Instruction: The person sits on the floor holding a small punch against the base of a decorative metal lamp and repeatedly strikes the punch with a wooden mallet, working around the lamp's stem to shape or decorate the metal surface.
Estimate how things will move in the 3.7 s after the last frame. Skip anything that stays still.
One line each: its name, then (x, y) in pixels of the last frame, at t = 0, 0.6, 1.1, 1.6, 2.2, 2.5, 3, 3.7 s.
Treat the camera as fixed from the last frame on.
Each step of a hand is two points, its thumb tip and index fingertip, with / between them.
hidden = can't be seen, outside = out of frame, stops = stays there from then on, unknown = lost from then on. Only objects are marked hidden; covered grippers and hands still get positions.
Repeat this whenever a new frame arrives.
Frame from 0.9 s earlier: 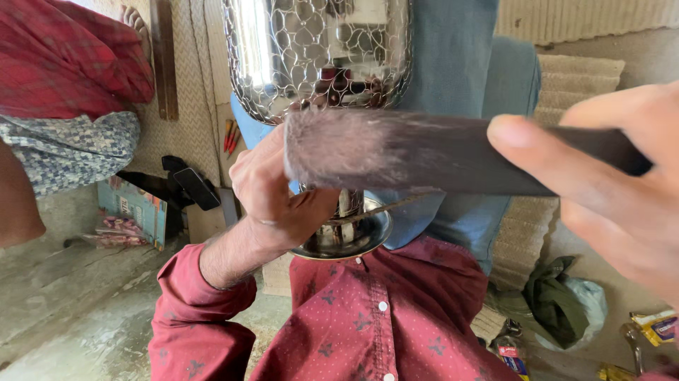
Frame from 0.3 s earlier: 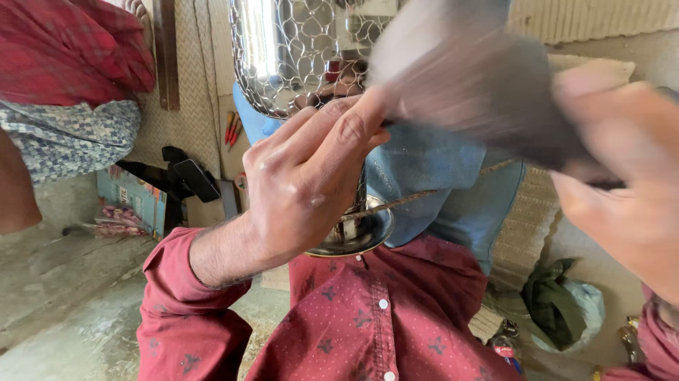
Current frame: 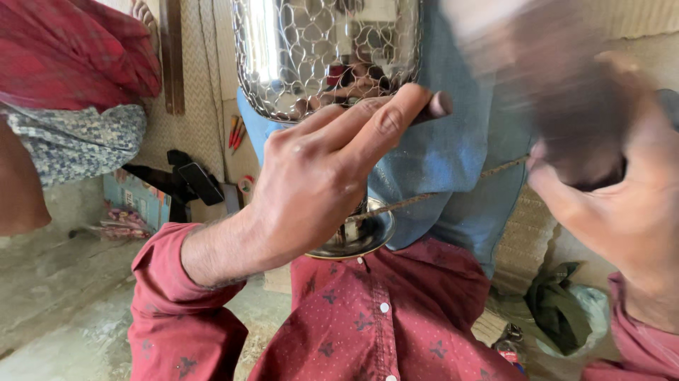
dark wooden mallet: (552, 90) (554, 132) (547, 159) (568, 168) (565, 249) (500, 95) outside (455, 36)
small metal punch: (422, 110) (450, 129) (455, 129) (448, 141) (251, 144) (244, 131) (246, 137) (271, 126)
left hand: (373, 139)/(421, 81) (379, 162)/(452, 99) (381, 157)/(450, 101) (380, 162)/(445, 109) (299, 148)/(245, 111) (286, 149)/(218, 106) (280, 146)/(216, 103) (282, 151)/(249, 120)
right hand: (539, 160)/(586, 77) (496, 196)/(554, 142) (485, 208)/(543, 166) (501, 197)/(567, 180) (472, 213)/(575, 200) (420, 203)/(492, 145) (523, 221)/(540, 219) (538, 164)/(489, 29)

